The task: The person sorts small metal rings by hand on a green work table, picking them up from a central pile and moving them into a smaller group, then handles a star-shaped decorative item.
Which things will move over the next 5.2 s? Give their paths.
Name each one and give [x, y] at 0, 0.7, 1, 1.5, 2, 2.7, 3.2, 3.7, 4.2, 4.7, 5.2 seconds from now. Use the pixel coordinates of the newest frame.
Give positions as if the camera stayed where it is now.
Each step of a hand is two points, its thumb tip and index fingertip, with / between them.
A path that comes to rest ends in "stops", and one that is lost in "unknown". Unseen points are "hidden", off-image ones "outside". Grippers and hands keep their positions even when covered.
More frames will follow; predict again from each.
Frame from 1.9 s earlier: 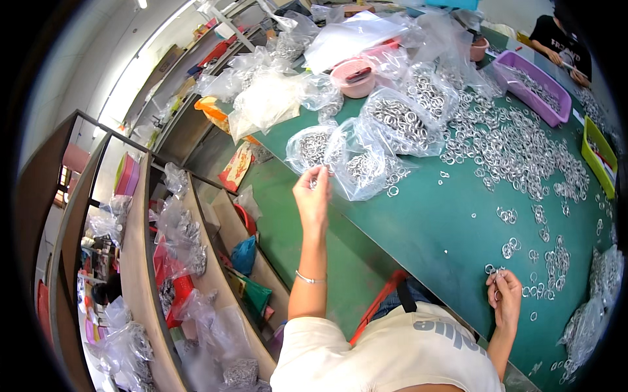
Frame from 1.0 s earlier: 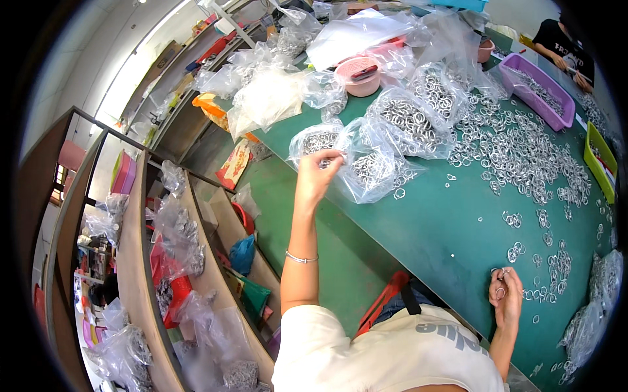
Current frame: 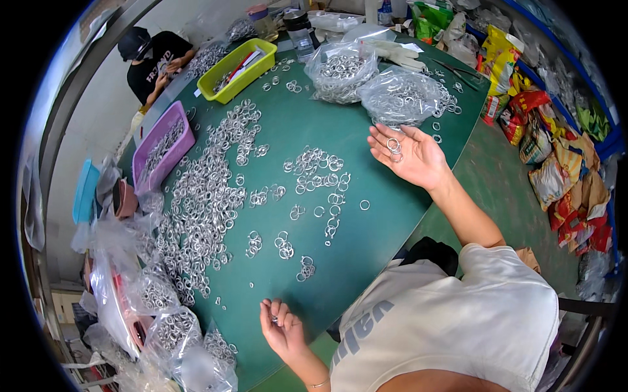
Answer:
small bunch of silver rings: [394, 149] [383, 172] hidden hidden hidden hidden hidden hidden hidden hidden hidden
small bunch of silver rings: [276, 319] [288, 306] [287, 303] [274, 320] hidden hidden hidden hidden hidden hidden hidden
left hand: [260, 305]/[263, 301] [269, 301]/[270, 282] [263, 302]/[265, 277] [254, 318]/[258, 308] outside [227, 217]/[207, 209] [254, 265]/[244, 255] [234, 247]/[224, 238] [287, 273]/[281, 258] [285, 278]/[268, 261] [232, 274]/[217, 266]
right hand: [402, 128]/[376, 125] [382, 151]/[368, 155] [409, 66]/[409, 64] [347, 169]/[344, 166] [341, 177]/[338, 174] [234, 215]/[210, 189] [271, 227]/[251, 225] [281, 178]/[286, 176] [242, 209]/[229, 205] [234, 245]/[225, 236] [218, 251]/[221, 241]

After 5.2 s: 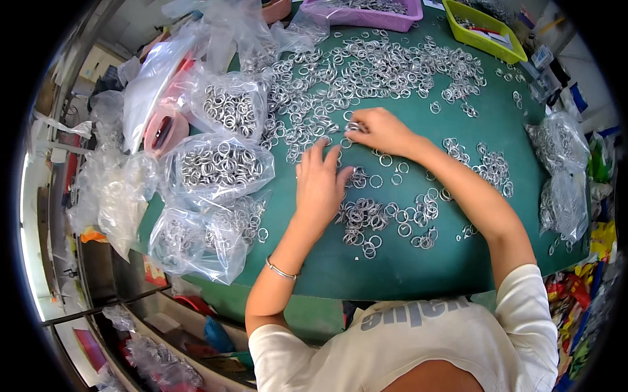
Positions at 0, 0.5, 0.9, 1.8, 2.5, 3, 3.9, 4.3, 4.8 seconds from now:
handful of thick silver rings: [357, 178] [369, 185] [360, 182] [328, 181] [315, 185] [312, 181] [307, 182] [306, 177] [350, 182]
left hand: [347, 170]/[340, 148] [367, 181]/[374, 172] [356, 173]/[363, 167] [311, 166]/[331, 157] [301, 159]/[319, 165] [294, 153]/[313, 166] [292, 157]/[307, 165] [294, 151]/[310, 148] [355, 152]/[365, 150]
right hand: [349, 135]/[357, 130] [338, 134]/[340, 118] [347, 103]/[346, 105] [327, 116]/[326, 105] [329, 163]/[321, 147] [315, 131]/[300, 111] [344, 137]/[331, 125] [427, 177]/[423, 167] [488, 193]/[492, 193]

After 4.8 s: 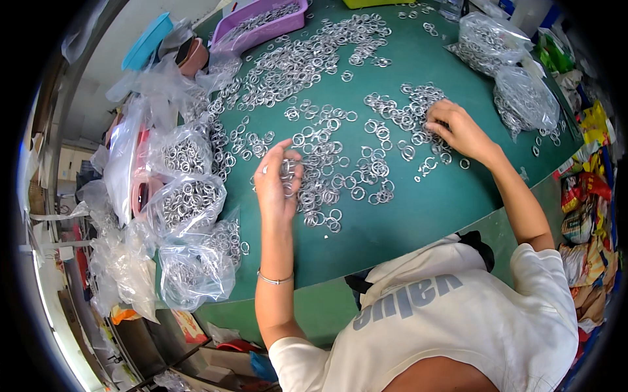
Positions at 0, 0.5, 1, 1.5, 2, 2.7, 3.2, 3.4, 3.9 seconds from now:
handful of thick silver rings: [289, 174] [354, 163] [350, 162] [381, 184] [409, 193] [394, 187] [407, 198] [409, 202] [411, 203]
left hand: [280, 148]/[291, 143] [344, 132]/[352, 141] [346, 139]/[346, 129] [370, 147]/[397, 155] [420, 183]/[434, 169] [399, 167]/[414, 163] [421, 184]/[431, 182] [424, 189]/[435, 192] [428, 191]/[436, 197]
right hand: [429, 126]/[434, 124] [445, 117]/[445, 105] [430, 141]/[427, 134] [409, 147]/[408, 142] [339, 177]/[312, 164] [365, 140]/[358, 133] [358, 158]/[337, 146] [339, 196]/[314, 191] [327, 190]/[303, 182]

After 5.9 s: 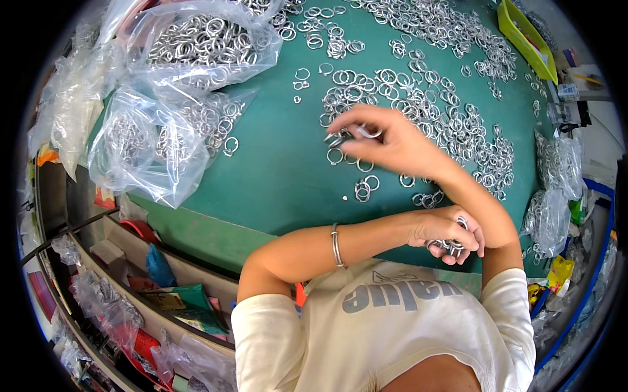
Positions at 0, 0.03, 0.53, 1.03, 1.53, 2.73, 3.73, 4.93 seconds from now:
handful of thick silver rings: [450, 241] [451, 240] [451, 235] [450, 234] [451, 235] [445, 197] [165, 58] hidden
small bunch of thick silver rings: [353, 134] [339, 136] [416, 89] [382, 75] [411, 103] [469, 190] hidden hidden
left hand: [475, 251]/[475, 257] [475, 251]/[474, 257] [478, 241]/[478, 248] [477, 238]/[478, 244] [479, 237]/[479, 244] [451, 164]/[473, 172] [131, 49]/[153, 39] [352, 110]/[363, 106]
right hand: [352, 149]/[338, 131] [342, 153]/[332, 134] [397, 84]/[408, 91] [360, 75]/[370, 66] [394, 118]/[394, 98] [473, 175]/[469, 161] [495, 171]/[488, 170] [462, 180]/[472, 167]

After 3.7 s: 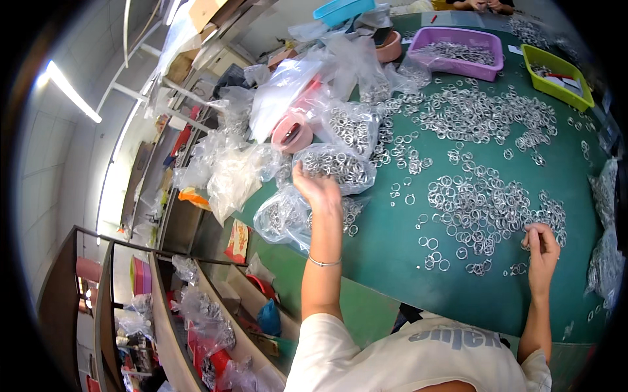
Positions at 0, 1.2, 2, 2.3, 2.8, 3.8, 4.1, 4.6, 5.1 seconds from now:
few silver rings: hidden hidden hidden [419, 203] [411, 232] hidden hidden hidden hidden
left hand: [297, 163]/[308, 158] [427, 206]/[432, 203] [436, 235]/[440, 223] [421, 205]/[425, 195] [413, 236]/[422, 219] [445, 229]/[449, 211] [442, 254]/[457, 247] [419, 214]/[424, 199] [458, 247]/[465, 225]
right hand: [532, 230]/[527, 231] [515, 247]/[518, 233] [483, 260]/[481, 222] [514, 228]/[517, 214] [511, 253]/[512, 236] [506, 226]/[511, 204] [486, 246]/[488, 217] [531, 234]/[537, 223] [484, 277]/[494, 239]

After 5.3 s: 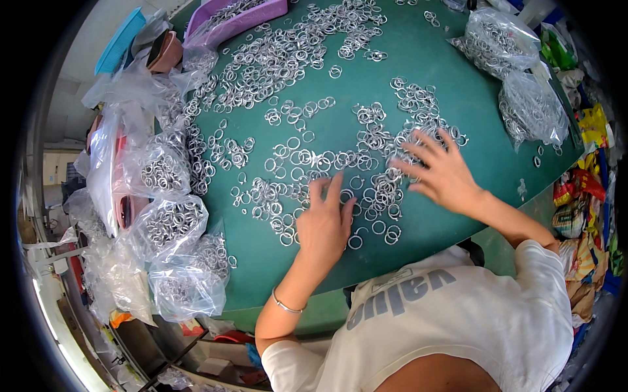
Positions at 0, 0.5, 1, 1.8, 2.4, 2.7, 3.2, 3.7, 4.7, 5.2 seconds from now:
few silver rings: hidden hidden hidden hidden hidden hidden hidden [323, 249] [342, 214] [327, 201]
left hand: [349, 200]/[339, 176] [374, 193]/[375, 173] [303, 184]/[297, 167] [355, 206]/[360, 180] [334, 256]/[356, 231] [316, 246]/[324, 224] [330, 244]/[332, 229] [325, 241]/[326, 223] [340, 189]/[359, 188] [328, 204]/[326, 174]
right hand: [414, 188]/[400, 157] [393, 168]/[386, 132] [444, 102]/[433, 94] [424, 144]/[421, 134] [446, 196]/[421, 153] [450, 121]/[445, 118] [434, 142]/[432, 127] [462, 117]/[452, 108] [348, 134]/[342, 112] [297, 113]/[285, 77]

